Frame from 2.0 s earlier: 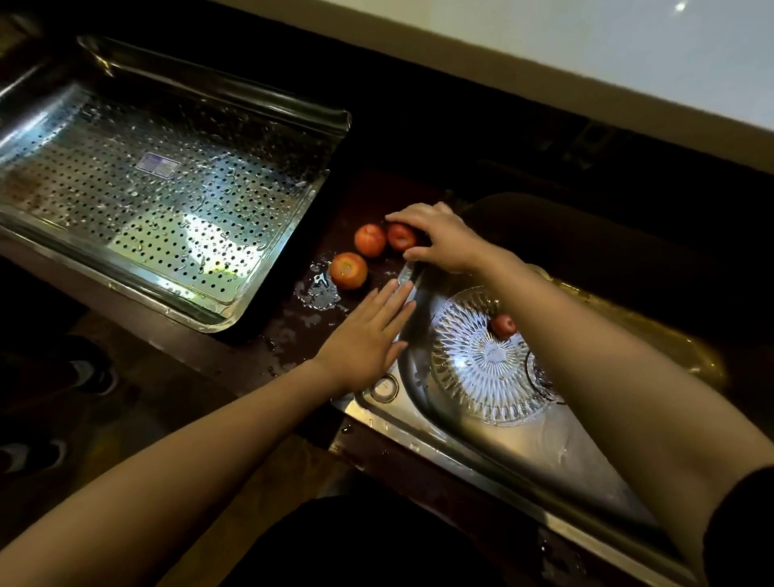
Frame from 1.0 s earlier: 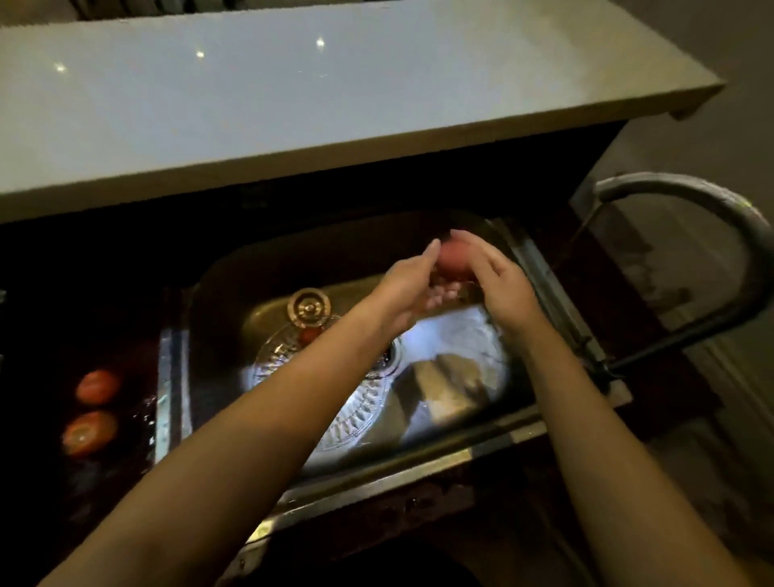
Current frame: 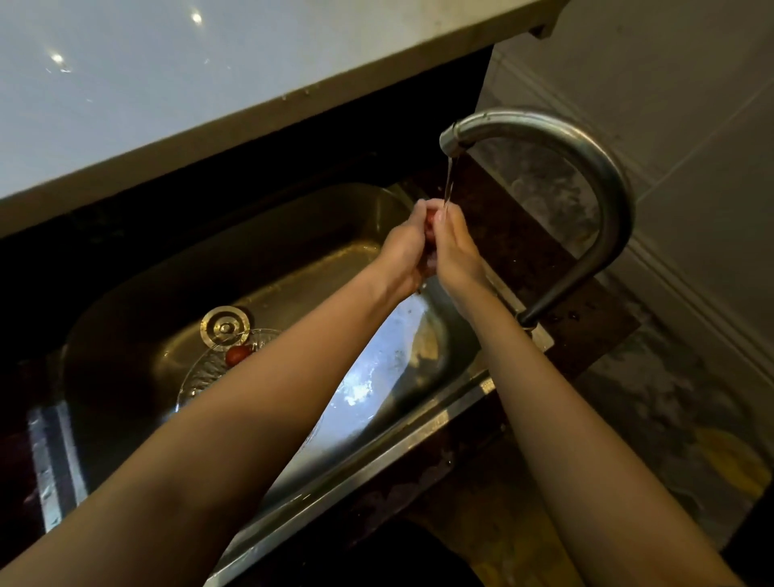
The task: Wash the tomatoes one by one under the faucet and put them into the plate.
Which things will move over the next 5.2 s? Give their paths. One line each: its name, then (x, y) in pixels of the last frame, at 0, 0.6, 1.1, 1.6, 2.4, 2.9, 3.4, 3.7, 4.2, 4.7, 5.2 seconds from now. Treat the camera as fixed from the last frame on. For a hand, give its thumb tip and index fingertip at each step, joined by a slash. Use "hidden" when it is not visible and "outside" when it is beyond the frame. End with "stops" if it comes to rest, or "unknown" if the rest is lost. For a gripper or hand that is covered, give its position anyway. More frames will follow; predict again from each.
red tomato: (432, 230) (438, 228) (444, 227) (435, 229) (376, 247) (197, 354) (201, 415) (216, 427) stops
red tomato: outside outside outside outside outside outside outside outside outside outside (37, 359)
left hand: (421, 202)/(453, 220) (463, 195)/(482, 204) (436, 188)/(466, 204) (445, 244)/(437, 184) (382, 268)/(383, 218) (204, 376)/(198, 327) (127, 526)/(93, 489) (124, 521)/(88, 486) (121, 521)/(86, 487) (120, 521)/(83, 485) (33, 387)/(61, 362)
right hand: (439, 212)/(420, 209) (470, 192)/(444, 198) (451, 194)/(430, 205) (448, 195)/(427, 226) (362, 253)/(371, 226) (190, 370)/(206, 339) (214, 427)/(204, 400) (232, 433)/(225, 409) (4, 454)/outside outside (59, 387)/(22, 339)

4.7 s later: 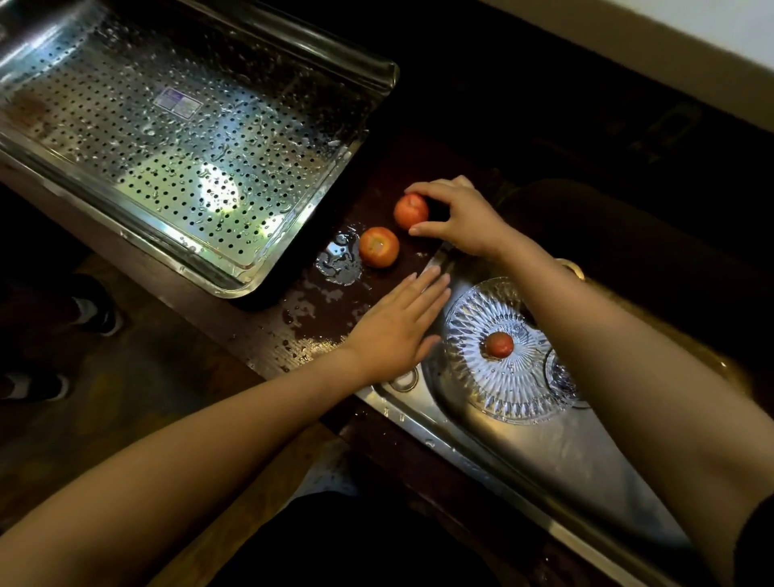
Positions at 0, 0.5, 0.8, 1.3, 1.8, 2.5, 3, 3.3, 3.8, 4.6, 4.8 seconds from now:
red tomato: (411, 212) (639, 237) outside outside outside outside outside outside hidden hidden hidden
left hand: (440, 334)/(445, 286) (577, 236)/(591, 233) outside outside outside outside outside outside outside outside outside
right hand: (409, 231)/(407, 190) (616, 268)/(638, 208) outside outside outside outside outside outside outside outside outside

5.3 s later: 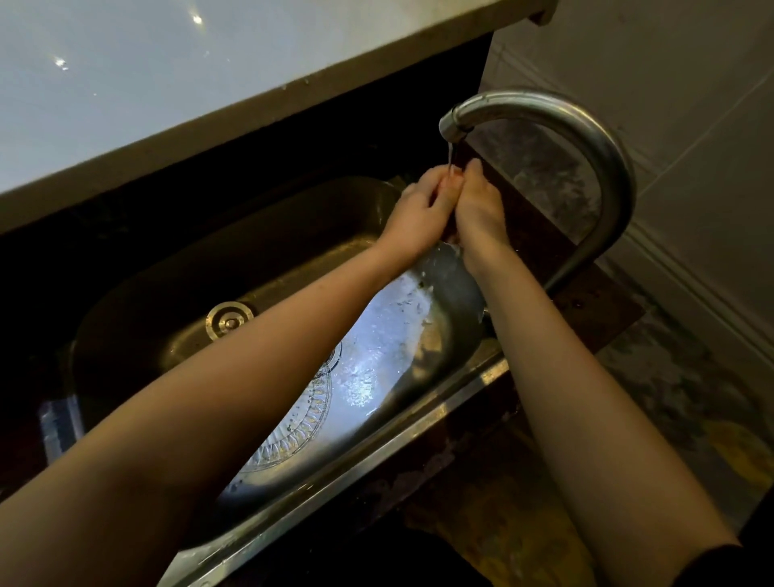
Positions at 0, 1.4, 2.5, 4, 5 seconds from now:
red tomato: (455, 179) (429, 233) (245, 345) (257, 404) (257, 404)
orange-red tomato: outside outside outside outside (212, 342)
left hand: (454, 175)/(462, 175) (435, 252)/(430, 222) (223, 362)/(216, 343) outside/(91, 544) (163, 334)/(215, 336)
right hand: (470, 164)/(439, 179) (417, 255)/(428, 216) (235, 377)/(231, 340) outside (200, 382)/(191, 332)

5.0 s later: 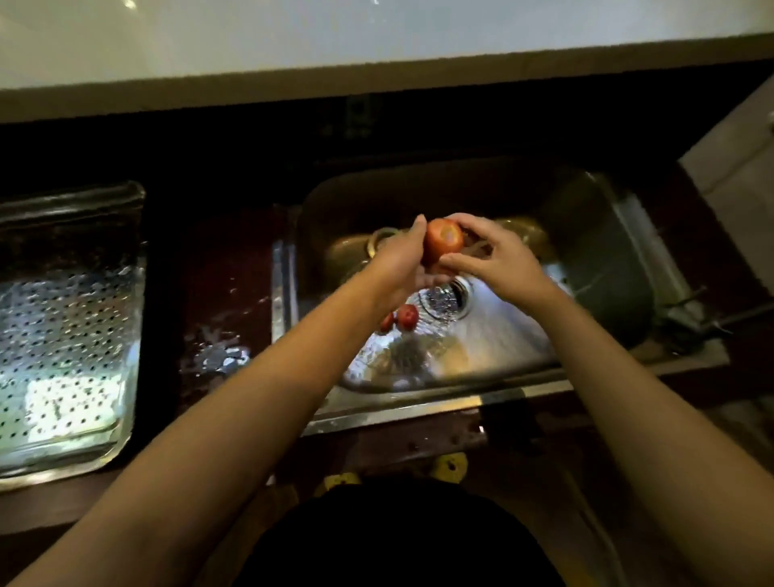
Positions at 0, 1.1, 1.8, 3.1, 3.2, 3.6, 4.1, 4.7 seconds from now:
orange-red tomato: (443, 240) (675, 215) (676, 224) hidden hidden (699, 196) (669, 209) (675, 207)
left hand: (422, 215)/(442, 237) (687, 203)/(695, 206) (692, 190)/(707, 227) (730, 162)/(711, 179) (710, 152)/(700, 187) (717, 164)/(719, 197) (676, 177)/(681, 194) (723, 220)/(687, 204)
right hand: (439, 262)/(441, 222) (697, 200)/(668, 194) (700, 192)/(674, 203) (723, 165)/(674, 199) (719, 162)/(687, 173) (737, 169)/(690, 189) (691, 273)/(684, 280) (678, 295)/(676, 287)

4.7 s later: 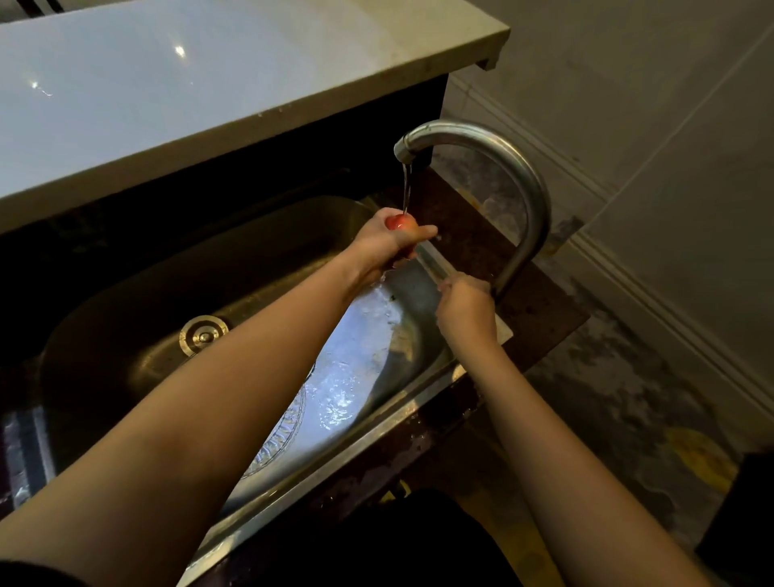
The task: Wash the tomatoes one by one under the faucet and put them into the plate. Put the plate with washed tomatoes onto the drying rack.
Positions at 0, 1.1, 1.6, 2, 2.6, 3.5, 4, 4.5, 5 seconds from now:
red tomato: hidden hidden hidden hidden hidden hidden (154, 399) outside outside
red tomato: hidden (247, 405) (247, 405) (247, 405) (251, 398) (256, 350) (166, 355) outside outside
orange-red tomato: (400, 228) (291, 299) (215, 375) (220, 387) (230, 375) (223, 339) (122, 339) outside outside
red tomato: (215, 362) (215, 362) (215, 362) (215, 362) (209, 354) (203, 325) (100, 320) outside outside
cut-glass plate: (269, 426) (269, 426) (269, 426) (206, 396) (188, 389) (158, 373) outside outside hidden
left hand: (436, 229)/(414, 218) (310, 308)/(300, 294) (230, 378)/(210, 353) (229, 387)/(209, 364) (249, 369)/(227, 342) (226, 326)/(217, 309) (122, 324)/(107, 293) outside outside
right hand: (443, 299)/(442, 291) (389, 294)/(383, 295) (305, 374)/(307, 384) (284, 369)/(299, 373) (270, 353)/(274, 374) (247, 289)/(263, 309) (162, 273)/(185, 298) outside outside

